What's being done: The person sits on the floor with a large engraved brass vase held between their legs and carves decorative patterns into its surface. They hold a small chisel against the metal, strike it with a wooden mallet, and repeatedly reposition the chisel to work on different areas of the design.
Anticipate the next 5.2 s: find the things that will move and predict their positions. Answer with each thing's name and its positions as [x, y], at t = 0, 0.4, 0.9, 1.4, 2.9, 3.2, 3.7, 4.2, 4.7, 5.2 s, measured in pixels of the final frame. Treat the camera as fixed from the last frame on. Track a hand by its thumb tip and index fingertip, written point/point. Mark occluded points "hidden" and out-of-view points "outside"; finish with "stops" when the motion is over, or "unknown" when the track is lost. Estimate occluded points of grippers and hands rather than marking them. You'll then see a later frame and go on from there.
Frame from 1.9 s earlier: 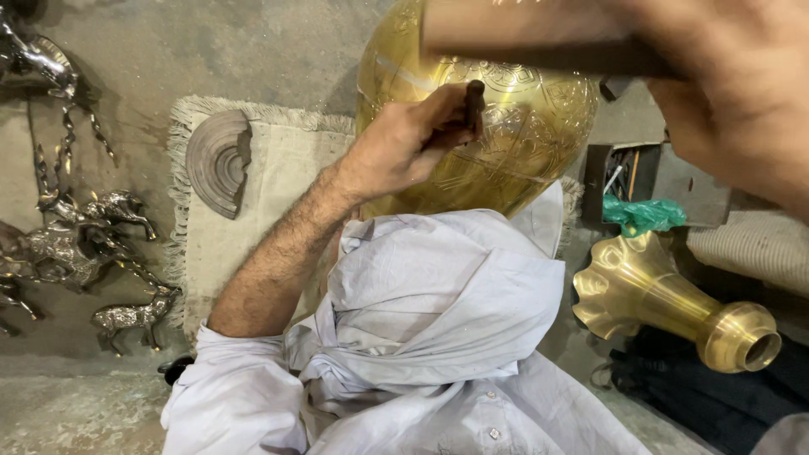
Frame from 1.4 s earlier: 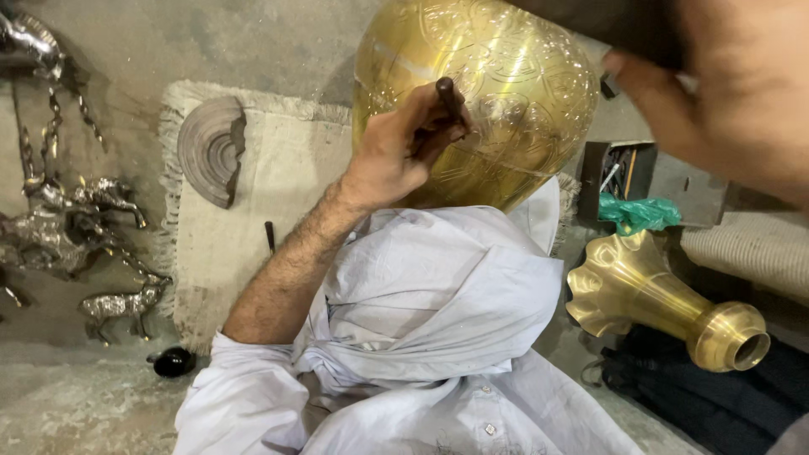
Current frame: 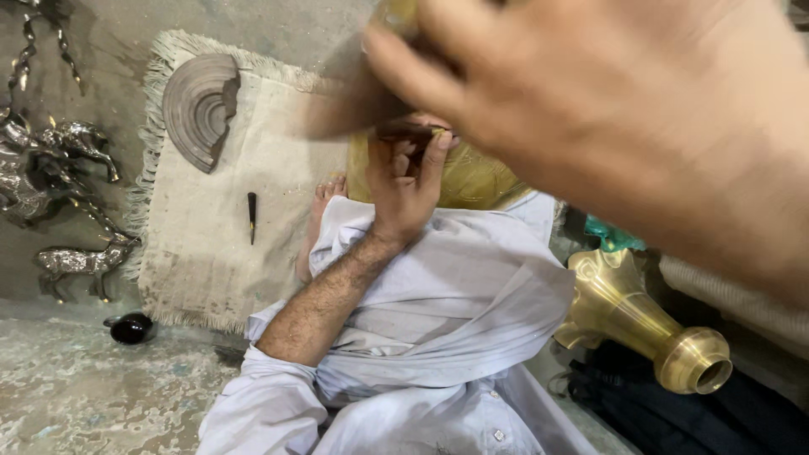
flat wooden mallet: [386, 86] [342, 85] [662, 16] [759, 18] [556, 27] [531, 26] [466, 63] [372, 117] [429, 105] [391, 85]
small metal chisel: [417, 129] [420, 129] [443, 105] [481, 87] [468, 96] [454, 97] [436, 121] [432, 140] [451, 135] [439, 132]
left hand: [442, 139]/[430, 123] [447, 141]/[427, 117] [452, 117]/[438, 68] [467, 120]/[479, 68] [466, 123]/[467, 84] [463, 126]/[455, 92] [453, 131]/[433, 110] [449, 146]/[449, 127] [457, 143]/[456, 121] [457, 142]/[438, 125]
right hand: [544, 60]/[359, 6] [528, 63]/[361, 14] [582, 59]/[580, 67] [657, 98]/[655, 43] [655, 45]/outside [641, 33]/outside unknown

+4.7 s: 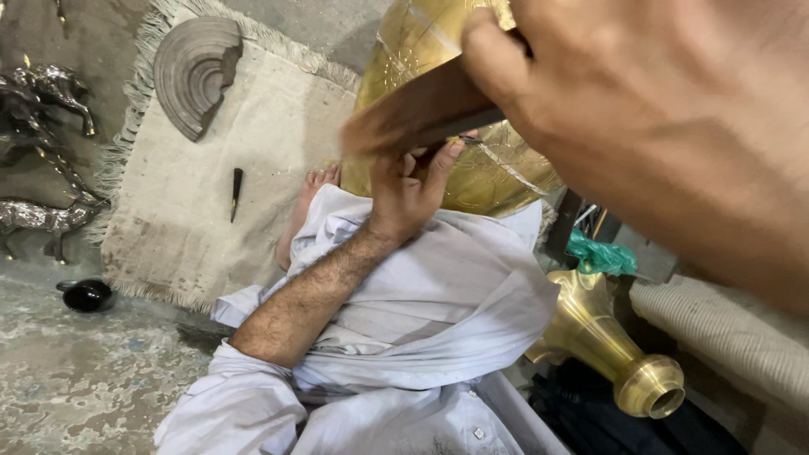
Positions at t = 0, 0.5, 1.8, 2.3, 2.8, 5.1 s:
flat wooden mallet: [442, 104] [408, 78] [624, 107] [596, 156] [617, 227] hidden
small metal chisel: [453, 139] [442, 134] [439, 72] [510, 122] [517, 165] [424, 107]
left hand: [457, 148]/[459, 126] [458, 146]/[442, 127] [449, 99]/[448, 55] [488, 140]/[536, 117] [486, 162]/[537, 159] [436, 129]/[430, 101]
right hand: [554, 76]/[519, 21] [537, 49]/[505, 22] [646, 176]/[681, 111] [585, 219]/[627, 178] [577, 246]/[645, 232] unknown

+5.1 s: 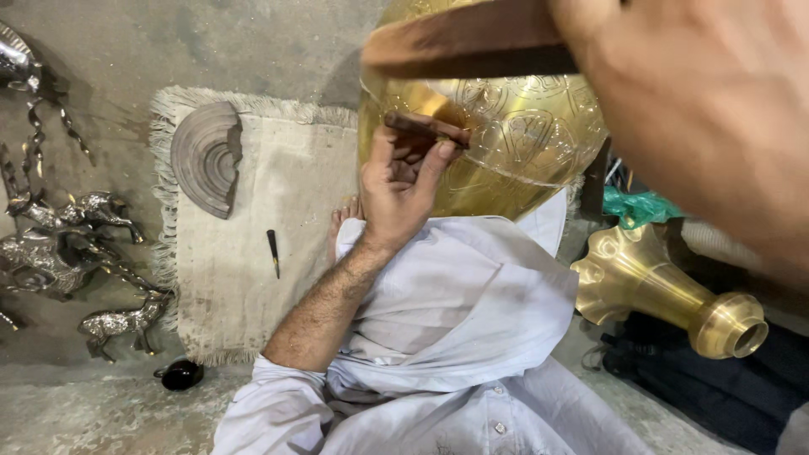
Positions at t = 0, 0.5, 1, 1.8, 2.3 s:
flat wooden mallet: hidden [392, 105] [457, 28] [584, 121] [633, 154]
small metal chisel: [425, 130] [435, 141] [445, 120] [484, 139] [512, 153]
left hand: [443, 147]/[429, 122] [440, 148]/[431, 130] [456, 135]/[456, 116] [472, 155]/[486, 129] [476, 163]/[532, 139]

